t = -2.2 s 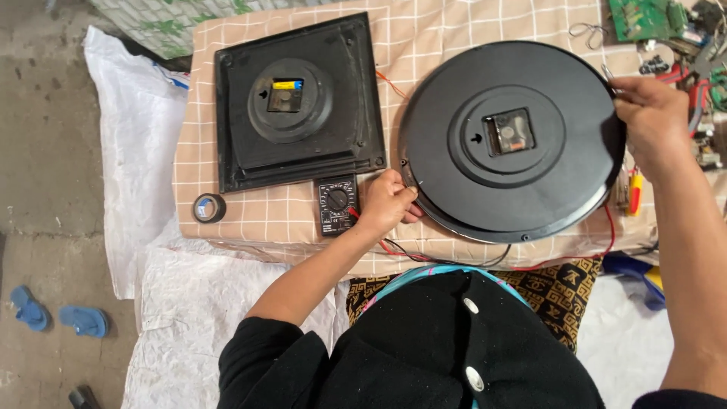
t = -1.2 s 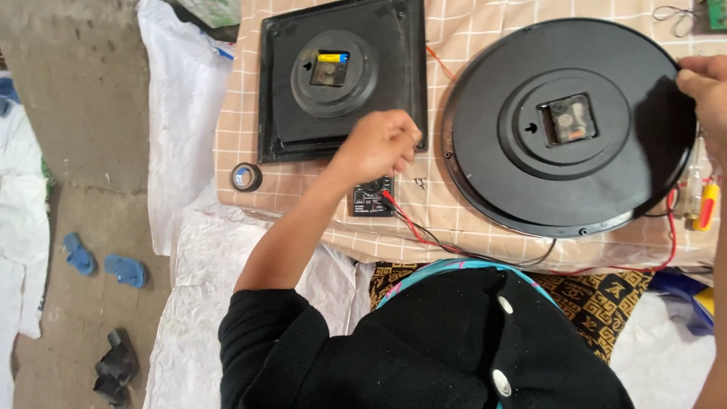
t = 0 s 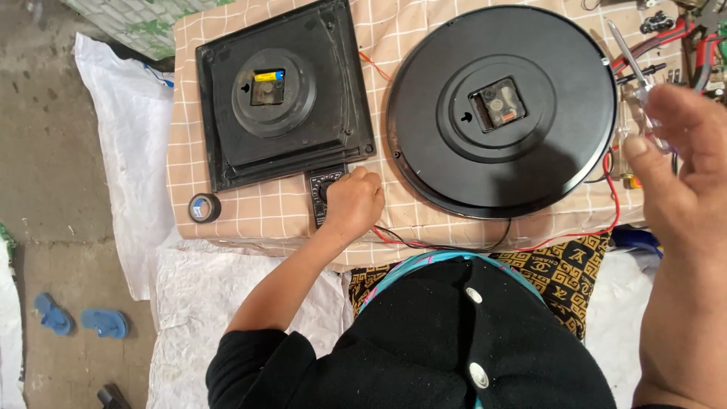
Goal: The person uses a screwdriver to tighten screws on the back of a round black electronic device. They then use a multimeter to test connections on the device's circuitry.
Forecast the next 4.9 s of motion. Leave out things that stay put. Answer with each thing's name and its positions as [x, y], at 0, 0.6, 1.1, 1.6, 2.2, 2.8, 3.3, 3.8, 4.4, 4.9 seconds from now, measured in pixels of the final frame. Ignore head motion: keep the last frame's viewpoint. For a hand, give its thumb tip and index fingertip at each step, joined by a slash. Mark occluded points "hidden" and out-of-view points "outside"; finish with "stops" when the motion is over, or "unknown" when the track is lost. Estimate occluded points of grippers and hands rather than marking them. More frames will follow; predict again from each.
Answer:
left hand: [376, 190]/[375, 189] [396, 194]/[400, 192] [487, 237]/[488, 221] [517, 247]/[522, 241] [510, 252]/[526, 235] [501, 250]/[529, 218] [504, 250]/[528, 219] [507, 252]/[511, 226] [513, 217]/[518, 206] [517, 211]/[517, 203]
right hand: [634, 149]/[663, 95] [533, 233]/[531, 222] [496, 231]/[487, 225] [530, 247]/[525, 239] [561, 217]/[561, 213] [544, 212]/[546, 211] [540, 209]/[543, 205] [547, 219]/[541, 206] [538, 231]/[538, 201] [576, 223]/[579, 193]

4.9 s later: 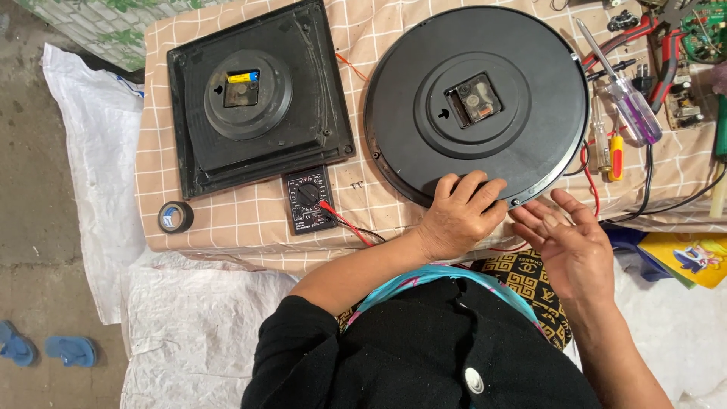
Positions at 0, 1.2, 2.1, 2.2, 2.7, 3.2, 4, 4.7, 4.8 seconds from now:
round black wall clock: [476, 109] [468, 105] [472, 104] [471, 104] [472, 101] [474, 104] [499, 101] [495, 113] [493, 114]
left hand: [496, 210]/[495, 202] [498, 202]/[506, 192] [486, 208]/[498, 215] [490, 198]/[498, 212] [495, 192]/[502, 208] [490, 199]/[503, 204] [408, 176]/[402, 171] [391, 152]/[396, 149] [390, 158]/[393, 155]
right hand: [553, 220]/[555, 192] [526, 203]/[529, 184] [513, 189]/[542, 173] [514, 191]/[542, 173] [520, 194]/[542, 177] [527, 193]/[545, 180] [569, 181]/[589, 146] [571, 189]/[589, 149] [576, 189]/[590, 147]

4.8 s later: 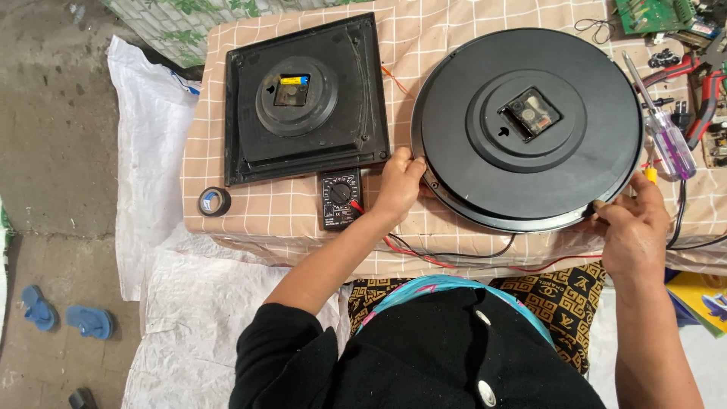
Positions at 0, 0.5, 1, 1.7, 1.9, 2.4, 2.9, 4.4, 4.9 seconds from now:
round black wall clock: [528, 127] [519, 124] [518, 124] [518, 125] [515, 128] [515, 128] [511, 128] [504, 125] [503, 123]
left hand: [420, 161]/[424, 160] [416, 165]/[422, 161] [432, 191]/[421, 155] [429, 189]/[423, 160] [428, 190]/[423, 163] [428, 190]/[421, 162] [426, 192]/[400, 154] [428, 196]/[395, 160] [428, 199]/[394, 160]
right hand: [606, 209]/[624, 168] [601, 197]/[613, 154] [600, 197]/[613, 153] [602, 196]/[615, 153] [597, 200]/[609, 160] [593, 198]/[599, 189] [588, 198]/[594, 196] [569, 197]/[578, 192] [572, 194]/[578, 193]

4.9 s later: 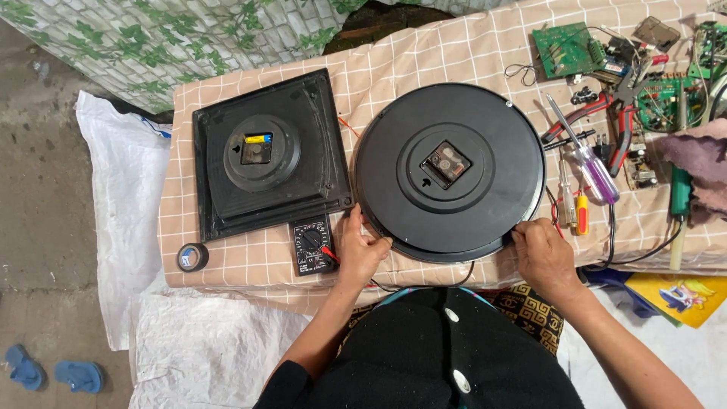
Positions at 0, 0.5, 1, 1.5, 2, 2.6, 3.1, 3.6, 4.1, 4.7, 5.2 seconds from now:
screwdriver with clear purple handle: [587, 158] [587, 158] [587, 158] [563, 127] [581, 161] stops
right hand: [514, 230]/[518, 229] [511, 233]/[517, 229] [507, 235]/[514, 235] [580, 121]/[576, 122] [521, 106]/[507, 99] [514, 105]/[503, 97] [511, 106]/[511, 97] [514, 104]/[500, 97] [512, 103]/[508, 92] [517, 107]/[518, 100] [520, 107]/[506, 99]

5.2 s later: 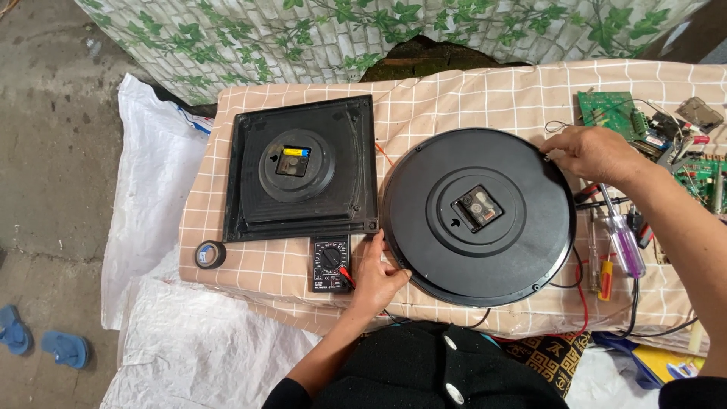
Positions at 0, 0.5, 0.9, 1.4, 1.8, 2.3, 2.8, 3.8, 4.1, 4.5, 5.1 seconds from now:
round black wall clock: [479, 216] [480, 215] [480, 216] [478, 217] [477, 213] [476, 213] [478, 214] [478, 216] [482, 212] [490, 205] [486, 213]
left hand: [405, 276]/[379, 232] [405, 276]/[379, 231] [405, 276]/[379, 232] [404, 275]/[379, 231] [405, 274]/[379, 231] [405, 272]/[378, 230] [405, 273]/[379, 230] [400, 256]/[405, 235] [395, 248]/[401, 236] [392, 241]/[396, 226] [395, 249]/[401, 239]
right hand: [559, 161]/[546, 150] [559, 159]/[544, 156] [553, 159]/[545, 150] [553, 156]/[545, 147] [551, 156]/[541, 150] [550, 156]/[554, 148] [553, 158]/[556, 153] [557, 164]/[547, 155] [564, 164]/[552, 155] [572, 150]/[566, 149] [569, 161]/[566, 151]

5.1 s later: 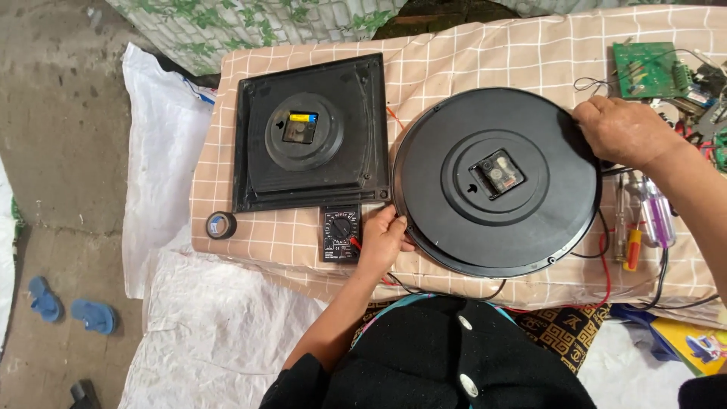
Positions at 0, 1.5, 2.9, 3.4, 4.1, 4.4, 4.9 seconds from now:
left hand: [403, 220]/[409, 210] [567, 116]/[561, 108] [572, 110]/[578, 106] [570, 108]/[579, 106] [567, 101]/[576, 100] [569, 107]/[572, 102] [581, 111]/[584, 109]
right hand: [588, 122]/[586, 111] [586, 215]/[598, 202] [582, 215]/[589, 206] [580, 215]/[588, 204] stops

